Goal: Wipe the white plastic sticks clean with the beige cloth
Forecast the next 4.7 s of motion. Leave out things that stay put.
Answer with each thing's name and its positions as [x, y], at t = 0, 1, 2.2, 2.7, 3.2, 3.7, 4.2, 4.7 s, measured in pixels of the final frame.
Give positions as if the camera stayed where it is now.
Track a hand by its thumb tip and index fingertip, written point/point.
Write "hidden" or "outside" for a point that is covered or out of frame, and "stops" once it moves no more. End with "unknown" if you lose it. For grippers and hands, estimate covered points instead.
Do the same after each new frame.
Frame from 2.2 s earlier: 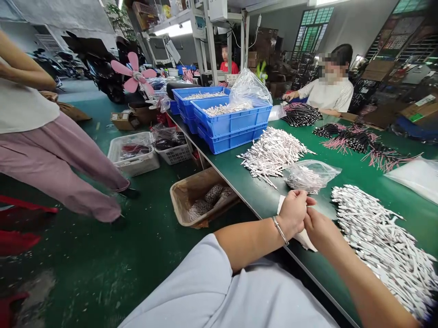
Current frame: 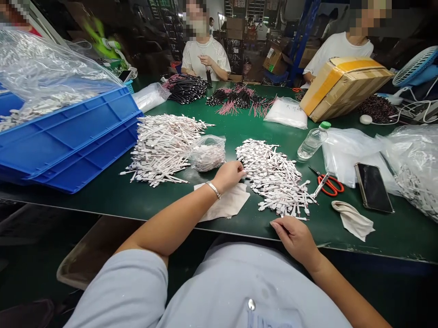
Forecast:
bunch of white plastic sticks: hidden [239, 205] hidden hidden [227, 198] [233, 199] [230, 204] [227, 201]
left hand: [245, 173]/[242, 175] [235, 195]/[240, 200] [229, 202]/[230, 204] [227, 207]/[229, 208] [230, 201]/[233, 199] [226, 203]/[229, 197] [221, 200]/[225, 209] [219, 203]/[221, 202]
right hand: [275, 224]/[273, 229] [245, 209]/[248, 219] [262, 180]/[262, 181] [270, 167]/[271, 168] [235, 198]/[231, 203] [242, 201]/[242, 198] [241, 199]/[242, 212] [237, 199]/[236, 200]

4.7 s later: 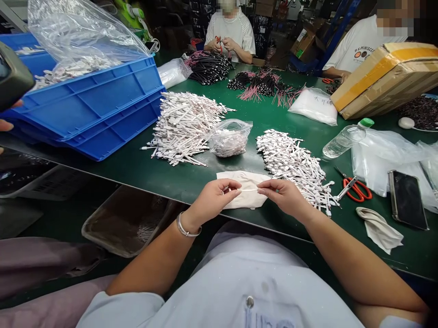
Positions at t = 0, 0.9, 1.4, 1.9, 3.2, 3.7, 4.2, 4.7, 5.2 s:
bunch of white plastic sticks: [248, 190] [234, 187] [226, 185] [232, 190] [258, 194] [251, 195] [242, 204] [249, 198] [262, 198]
left hand: [241, 191]/[241, 189] [247, 182]/[255, 173] [235, 183]/[238, 178] [231, 190]/[233, 186] [263, 197]/[263, 192] [257, 191]/[250, 198] [243, 184]/[243, 194] [265, 201]/[259, 202] [276, 202]/[275, 200]
right hand: [259, 189]/[256, 190] [244, 202]/[241, 204] [255, 217]/[256, 223] [340, 209]/[339, 208] [279, 197]/[274, 195] [273, 201]/[272, 212] [284, 206]/[282, 205] [297, 196]/[296, 198] [283, 205]/[281, 202]

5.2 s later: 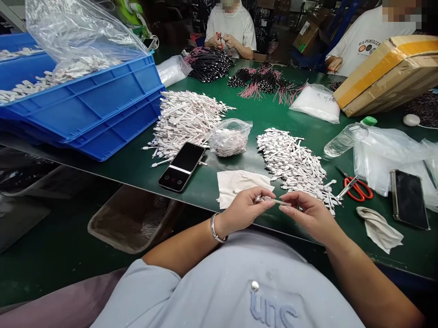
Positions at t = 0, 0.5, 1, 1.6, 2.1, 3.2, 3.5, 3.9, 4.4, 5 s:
bunch of white plastic sticks: [261, 199] [249, 200] [245, 202] [240, 204] [246, 195] [240, 198] [243, 200] [245, 201] [243, 209] [228, 202]
left hand: [276, 204]/[275, 201] [267, 208]/[266, 199] [263, 209]/[263, 204] [247, 189]/[244, 196] [265, 199]/[259, 191] [257, 194]/[250, 200] [259, 201]/[257, 197] [261, 202]/[261, 199] [248, 192]/[252, 195] [240, 188]/[235, 191]
right hand: [282, 206]/[281, 203] [285, 207]/[281, 204] [287, 209]/[282, 206] [281, 181]/[278, 181] [275, 181]/[271, 185] [275, 202]/[271, 205] [280, 206]/[276, 208] [275, 213]/[274, 213] [282, 182]/[277, 180] [283, 180]/[278, 179]

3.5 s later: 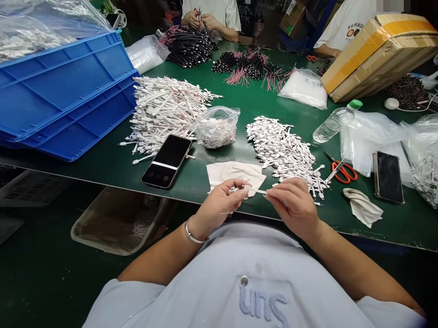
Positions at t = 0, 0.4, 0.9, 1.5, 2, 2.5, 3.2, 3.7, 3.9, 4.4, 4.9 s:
bunch of white plastic sticks: [234, 190] [236, 192] [235, 200] [218, 194] [230, 186] [229, 189] [230, 198] [220, 190] [223, 187] [226, 186] [230, 191]
left hand: [250, 190]/[249, 187] [252, 191]/[253, 188] [239, 182]/[243, 185] [230, 178]/[226, 182] [249, 186]/[242, 180] [246, 191]/[246, 186] [235, 177]/[234, 186] [239, 186]/[233, 183] [243, 183]/[235, 185] [247, 186]/[241, 182] [251, 195]/[251, 188]
right hand: [271, 193]/[268, 196] [267, 201]/[265, 201] [273, 170]/[269, 169] [274, 168]/[269, 168] [264, 163]/[260, 165] [266, 184]/[263, 184] [249, 202]/[248, 204] [272, 162]/[268, 161] [274, 163]/[270, 162] [273, 164]/[270, 168] [269, 193]/[262, 194]

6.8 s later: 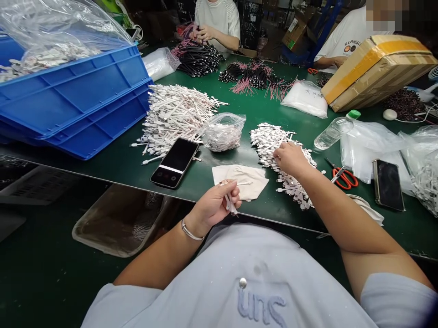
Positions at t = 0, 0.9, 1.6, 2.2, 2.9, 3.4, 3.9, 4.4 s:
crumpled beige cloth: [367, 209] [367, 209] [367, 209] [339, 206] [312, 203] [282, 220] [286, 220] [272, 206]
bunch of white plastic sticks: [229, 200] [231, 187] [231, 203] [230, 198] [269, 201] [265, 204] [266, 203] [252, 198]
white plastic stick: hidden [256, 185] [246, 200] hidden hidden hidden hidden hidden
left hand: [240, 183]/[233, 189] [251, 189]/[251, 183] [240, 202]/[243, 200] [239, 197]/[239, 190] [287, 212]/[289, 191] [295, 216]/[281, 215] [289, 211]/[284, 213] [270, 200]/[267, 204]
right hand: [277, 158]/[274, 158] [269, 185]/[267, 186] [255, 197]/[255, 200] [342, 193]/[343, 193] [337, 205]/[325, 202] [305, 223]/[295, 220] [293, 217]/[286, 216] [281, 189]/[276, 195]

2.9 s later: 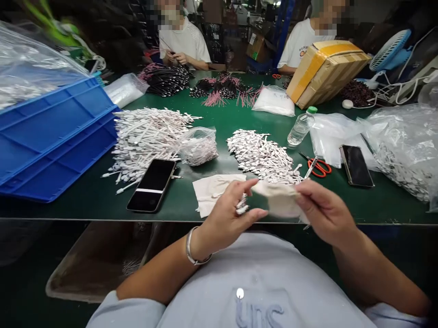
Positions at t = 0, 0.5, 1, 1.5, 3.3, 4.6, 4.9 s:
crumpled beige cloth: [281, 198] [257, 220] [263, 220] [250, 209] [219, 193] stops
clear bottle with green cap: [301, 128] [301, 128] [301, 128] [301, 128] [321, 113] [287, 131] [287, 131]
bunch of white plastic sticks: [242, 205] [237, 209] [240, 208] [229, 205] [171, 230] [215, 209] [214, 209]
left hand: [259, 212]/[259, 191] [263, 215]/[255, 216] [260, 210]/[259, 213] [244, 204]/[244, 208] [183, 220]/[184, 213] [218, 203]/[220, 207] [218, 203]/[220, 208]
right hand: [298, 196]/[289, 194] [272, 219]/[268, 218] [267, 215]/[261, 216] [250, 191]/[250, 197] [350, 98]/[333, 111] [238, 200]/[230, 204] [238, 199]/[229, 204]

